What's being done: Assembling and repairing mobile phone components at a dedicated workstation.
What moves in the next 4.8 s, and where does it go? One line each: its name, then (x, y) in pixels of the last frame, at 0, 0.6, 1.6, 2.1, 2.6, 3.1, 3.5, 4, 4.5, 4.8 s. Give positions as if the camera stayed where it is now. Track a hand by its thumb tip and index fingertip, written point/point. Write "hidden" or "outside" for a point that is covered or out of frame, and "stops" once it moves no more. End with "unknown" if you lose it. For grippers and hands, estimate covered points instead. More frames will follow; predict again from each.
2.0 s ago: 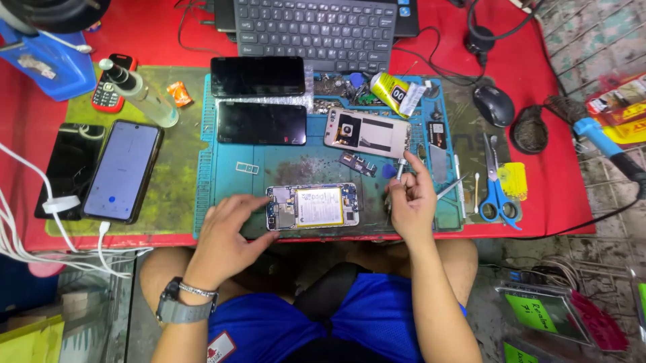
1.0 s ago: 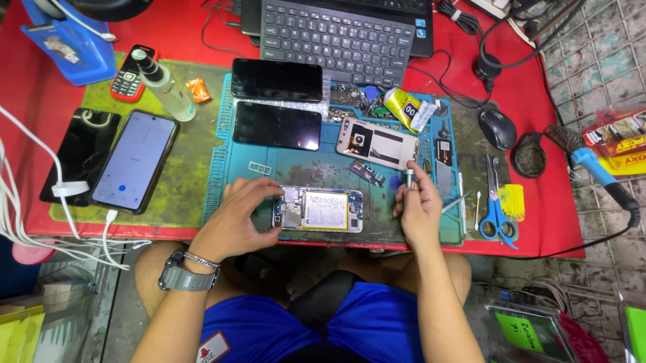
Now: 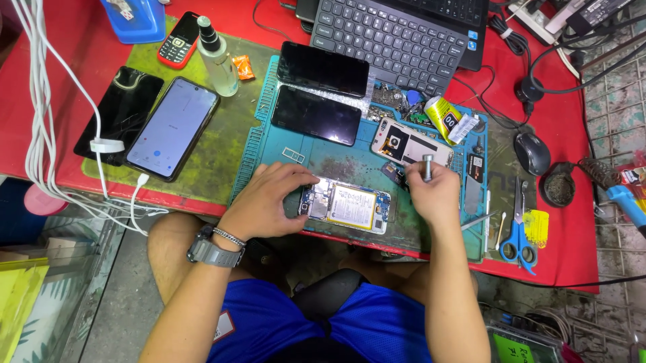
silver precision screwdriver: (427, 168) (426, 197) (427, 201) (428, 199) (428, 201) (419, 200) (416, 188) (427, 199) (426, 204) (429, 205)
small black phone speaker module: (394, 173) (394, 173) (394, 173) (394, 173) (394, 173) (394, 173) (393, 178) (390, 194) (399, 215) (394, 215)
left hand: (305, 220)/(316, 182) (313, 219)/(320, 187) (388, 154)/(386, 153) (388, 155)/(385, 156) (374, 174)/(375, 170) (373, 175)/(370, 175) (377, 210)/(377, 201) (384, 182)/(387, 175) (396, 235)/(406, 215) (391, 237)/(405, 206)
right hand: (410, 172)/(406, 175) (405, 200)/(403, 198) (409, 197)/(409, 196) (410, 198)/(409, 196) (411, 198)/(410, 196) (402, 201)/(403, 200) (406, 192)/(411, 185) (402, 199)/(408, 194) (403, 207)/(406, 196) (405, 208)/(409, 191)

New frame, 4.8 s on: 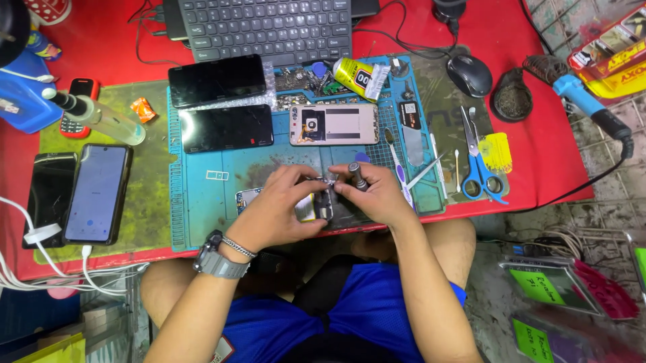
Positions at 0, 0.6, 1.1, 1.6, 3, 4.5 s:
silver precision screwdriver: (357, 176) (360, 175) (359, 176) (359, 175) (334, 159) (336, 165)
left hand: (323, 223)/(326, 188) (321, 220)/(324, 190) (324, 220)/(322, 196) (321, 213)/(320, 196) (325, 218)/(327, 207) (322, 218)/(321, 211)
right hand: (335, 188)/(331, 170) (337, 184)/(335, 170) (338, 184)/(336, 171) (337, 183)/(336, 171) (319, 178)/(332, 180) (320, 184)/(332, 186)

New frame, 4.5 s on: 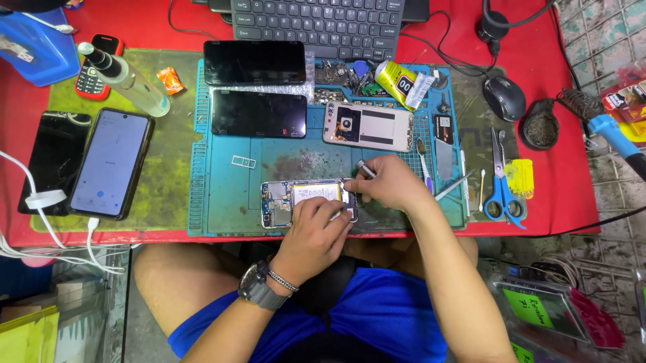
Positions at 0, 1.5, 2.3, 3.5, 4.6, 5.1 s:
silver precision screwdriver: (367, 169) (355, 179) (364, 195) (356, 180) (404, 163) (403, 155)
left hand: (350, 222)/(350, 215) (347, 222)/(342, 223) (348, 223)/(341, 226) (346, 231)/(341, 227) (349, 230)/(344, 215) (350, 231)/(347, 216)
right hand: (348, 186)/(359, 190) (345, 203)/(360, 195) (354, 213)/(363, 204) (345, 197)/(359, 204) (393, 171)/(426, 136) (386, 163)/(424, 137)

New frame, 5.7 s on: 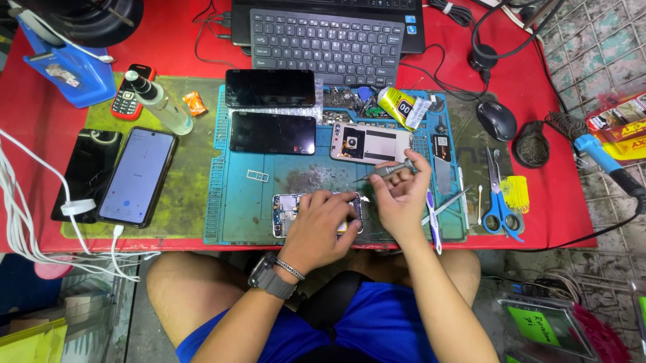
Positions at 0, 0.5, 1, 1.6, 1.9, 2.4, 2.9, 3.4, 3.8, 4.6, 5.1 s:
silver precision screwdriver: (392, 169) (395, 194) (393, 196) (391, 184) (384, 184) (369, 186) (364, 186) (367, 185) (366, 164) (382, 185) (386, 188)
left hand: (357, 226)/(352, 218) (354, 215)/(355, 209) (355, 216)/(354, 211) (358, 223)/(358, 212) (357, 223)/(357, 214) (357, 222)/(356, 215) (358, 222)/(354, 217) (357, 223)/(355, 216) (356, 221)/(354, 215) (349, 209)/(348, 200) (348, 208)/(348, 205)
right hand: (374, 177)/(409, 152) (379, 201)/(416, 173) (376, 204)/(415, 176) (381, 191)/(410, 165) (375, 192)/(400, 165) (366, 188)/(366, 172) (364, 186)/(358, 168) (362, 190)/(362, 172) (355, 171)/(371, 147) (370, 195)/(395, 167) (372, 198)/(398, 171)

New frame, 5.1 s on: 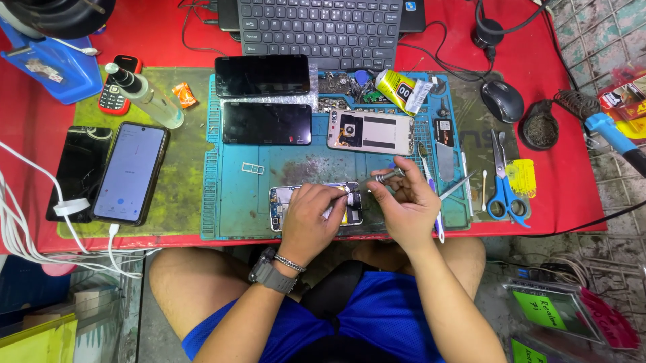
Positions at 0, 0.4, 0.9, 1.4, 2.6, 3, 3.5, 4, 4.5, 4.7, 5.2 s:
silver precision screwdriver: (384, 176) (375, 187) (356, 199) (385, 185) (373, 189) (380, 198) stops
left hand: (345, 199)/(345, 195) (345, 200)/(342, 201) (344, 202)/(341, 201) (348, 206)/(348, 202) (348, 209)/(345, 205) (349, 209)/(345, 207) (349, 210)/(346, 206) (349, 207)/(348, 203) (350, 210)/(347, 206) stops
right hand: (370, 187)/(397, 159) (363, 194)/(385, 169) (350, 203)/(354, 192) (379, 193)/(392, 169) (373, 194)/(369, 175) (374, 207)/(390, 182) (364, 207)/(376, 186) (372, 202)/(380, 185) (379, 204)/(387, 184) (375, 203)/(375, 183) (374, 202)/(374, 186)

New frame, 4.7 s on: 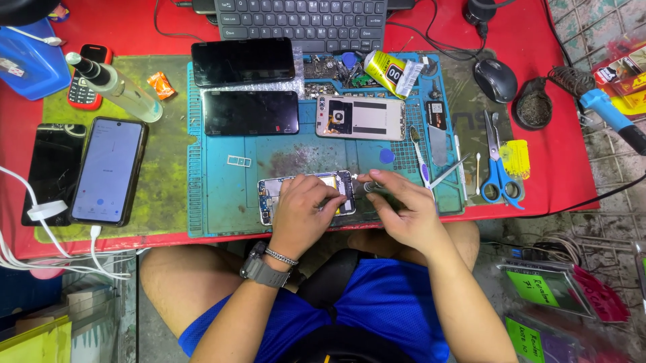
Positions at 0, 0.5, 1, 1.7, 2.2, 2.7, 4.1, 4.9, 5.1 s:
silver precision screwdriver: (369, 187) (369, 187) (374, 184) (364, 191) (362, 186) (362, 176) (348, 179) (352, 188) (352, 185)
left hand: (342, 199)/(338, 197) (343, 200)/(335, 199) (344, 199)/(335, 200) (340, 201)/(335, 200) (341, 197)/(337, 194) (329, 183)/(332, 181) (332, 193)/(329, 192) stops
right hand: (367, 192)/(366, 172) (367, 191)/(366, 175) (369, 191)/(378, 167) (356, 201)/(370, 177) (352, 191)/(364, 171) (358, 185)/(367, 161) (338, 186)/(339, 163) (345, 194)/(351, 173) (345, 191)/(351, 171)

